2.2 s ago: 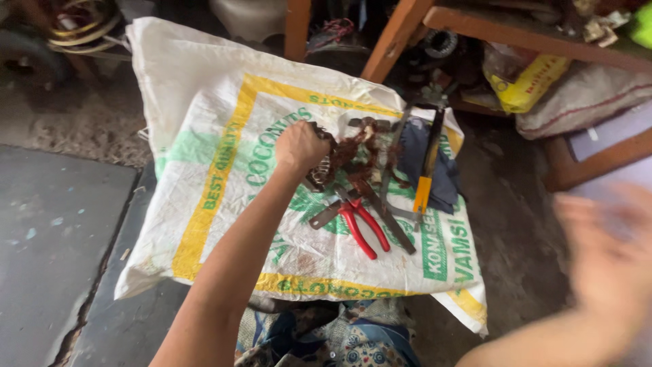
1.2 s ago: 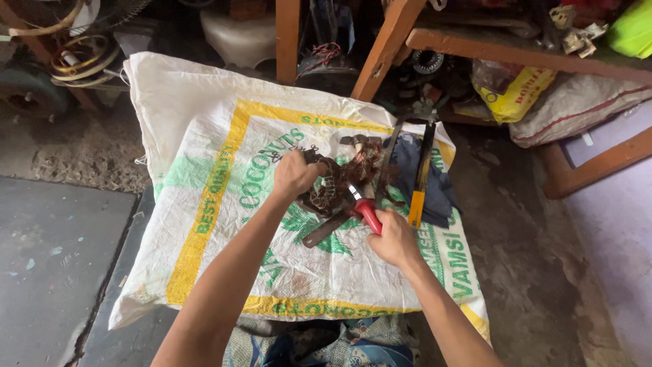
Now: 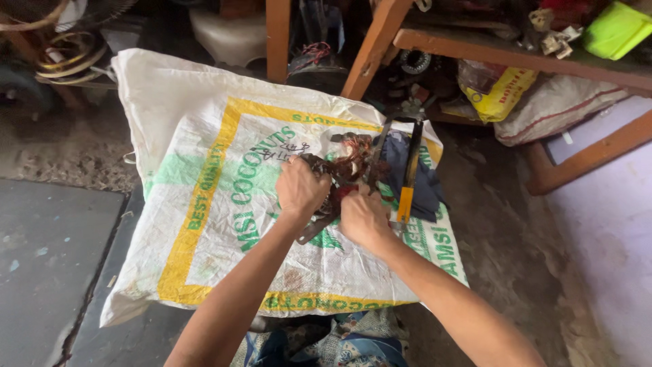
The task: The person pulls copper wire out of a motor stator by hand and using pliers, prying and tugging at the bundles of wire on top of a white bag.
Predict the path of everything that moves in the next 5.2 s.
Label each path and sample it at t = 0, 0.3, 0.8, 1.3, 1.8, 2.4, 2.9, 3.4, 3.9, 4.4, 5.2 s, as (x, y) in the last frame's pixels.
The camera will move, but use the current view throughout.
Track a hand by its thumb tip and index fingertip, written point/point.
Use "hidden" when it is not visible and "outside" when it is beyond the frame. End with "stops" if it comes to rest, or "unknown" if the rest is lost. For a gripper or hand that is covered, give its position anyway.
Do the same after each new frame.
round metal motor stator: (322, 183) (315, 185) (311, 193) (307, 184) (318, 185) (320, 188) (320, 186) (317, 191) stops
red-handled pliers: (343, 192) (349, 199) (354, 214) (371, 199) (360, 204) (358, 196) (358, 197) (408, 192) (375, 194) (364, 207) (358, 188)
tangled copper wire bundle: (360, 161) (360, 161) (360, 161) (360, 161) (360, 161) (360, 161) (360, 161) (359, 183) (348, 173) stops
left hand: (326, 176)/(298, 166) (310, 176)/(293, 173) (294, 187)/(290, 174) (298, 175)/(296, 175) (307, 178)/(299, 179) (311, 180)/(303, 176) (310, 180)/(302, 177) (301, 182)/(292, 169) stops
right hand: (357, 222)/(357, 213) (354, 224)/(354, 220) (368, 243)/(363, 237) (380, 224)/(373, 209) (370, 236)/(372, 217) (371, 216)/(370, 199) (373, 217)/(374, 210) (408, 217)/(401, 209) (385, 221)/(385, 214) (377, 229)/(380, 222) (373, 206)/(372, 188)

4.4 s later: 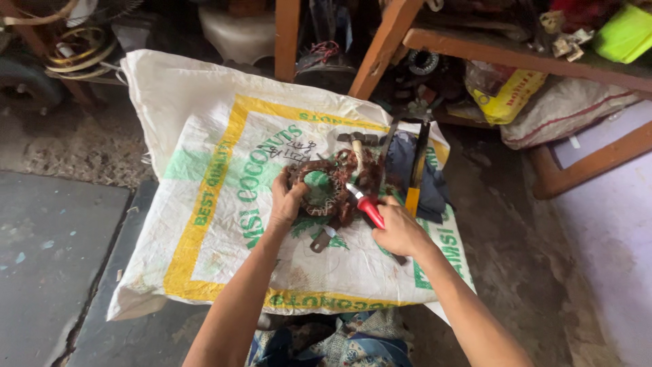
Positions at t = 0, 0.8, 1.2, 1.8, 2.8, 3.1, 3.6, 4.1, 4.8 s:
round metal motor stator: (318, 190) (317, 187) (322, 187) (319, 186) (318, 186) (320, 188) (322, 190) (321, 187) (311, 158)
red-handled pliers: (368, 207) (361, 187) (363, 198) (358, 209) (363, 203) (361, 195) (383, 207) (406, 195) (347, 235)
tangled copper wire bundle: (359, 175) (359, 175) (359, 175) (359, 175) (359, 175) (359, 175) (359, 175) (373, 174) (376, 177)
left hand: (303, 184)/(300, 166) (305, 184)/(299, 165) (306, 184)/(305, 172) (300, 184)/(300, 174) (303, 182)/(303, 175) (306, 183)/(306, 172) (305, 185)/(306, 175) (307, 180)/(304, 158) (306, 158)/(300, 117)
right hand: (380, 230)/(384, 223) (377, 206)/(377, 188) (379, 222)/(377, 217) (370, 232)/(353, 222) (373, 233)/(378, 211) (377, 213)/(378, 205) (389, 224)/(384, 219) (408, 214)/(402, 206) (368, 255)/(363, 245)

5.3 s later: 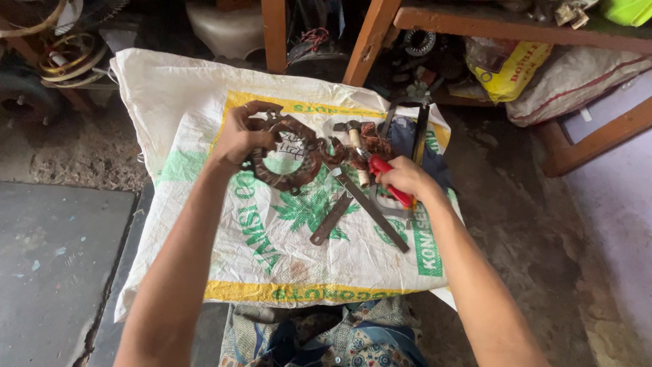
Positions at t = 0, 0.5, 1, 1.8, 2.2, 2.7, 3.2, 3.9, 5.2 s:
round metal motor stator: (284, 154) (288, 166) (306, 168) (315, 167) (314, 172) (314, 176) (314, 171) (317, 168) (333, 156)
red-handled pliers: (383, 171) (339, 204) (369, 174) (369, 178) (365, 202) (365, 202) (365, 202) (365, 202) (375, 196)
tangled copper wire bundle: (362, 151) (346, 158) stops
small white insulation strip: hidden hidden hidden hidden hidden hidden (339, 148) hidden (380, 146)
left hand: (269, 143)/(277, 110) (273, 154)/(282, 126) (301, 164)/(317, 131) (335, 158)/(318, 150) (330, 165)/(323, 151) (332, 172)/(326, 155) (331, 161)/(322, 151) (331, 132)/(317, 145) (318, 163)/(322, 126)
right hand: (382, 181)/(383, 182) (344, 216)/(350, 215) (370, 189)/(371, 187) (378, 196)/(385, 193) (344, 144)/(336, 144) (333, 161)/(334, 161) (343, 144)/(347, 145) (348, 155)/(352, 133) (364, 215)/(377, 206)

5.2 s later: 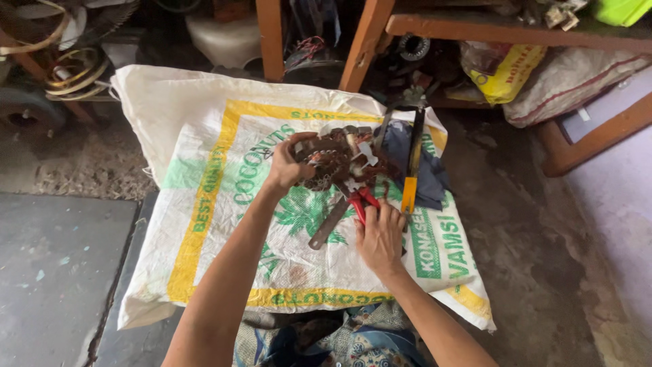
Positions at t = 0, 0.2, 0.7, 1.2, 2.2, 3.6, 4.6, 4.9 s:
round metal motor stator: (323, 163) (314, 167) (324, 167) (307, 161) (316, 170) (299, 189) (282, 198) (295, 197)
red-handled pliers: (363, 201) (363, 198) (372, 195) (376, 194) (360, 208) (364, 210) (365, 200) (366, 222)
left hand: (308, 170)/(312, 134) (311, 178)/(310, 143) (333, 166)/(329, 150) (302, 164)/(307, 134) (339, 154)/(320, 150) (300, 176)/(305, 167) (271, 185)/(265, 166) (292, 176)/(287, 169)
right hand: (356, 220)/(369, 211) (357, 219)/(370, 211) (368, 214)/(379, 206) (362, 212)/(378, 208) (358, 229)/(361, 218) (361, 234)/(366, 219) (361, 212)/(363, 211) (365, 233)/(358, 219)

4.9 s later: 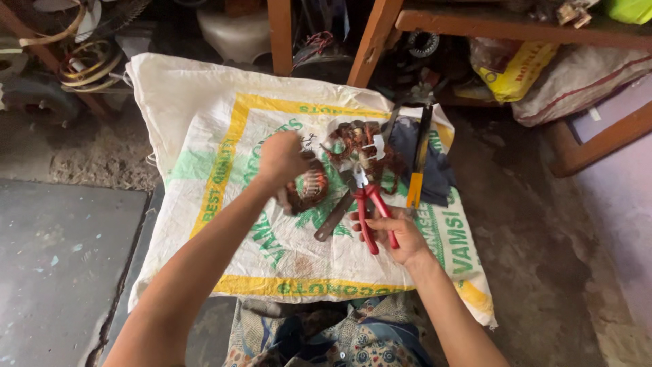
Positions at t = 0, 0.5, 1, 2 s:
round metal motor stator: (303, 185) (320, 166) stops
red-handled pliers: (371, 206) (367, 214) (359, 203) (365, 191)
left hand: (300, 163)/(295, 157) (327, 157)/(331, 133) (316, 156)/(315, 151) (315, 155)/(310, 149)
right hand: (370, 220)/(364, 207) (370, 229)/(364, 225) (361, 229)/(364, 221) (362, 204)/(372, 203)

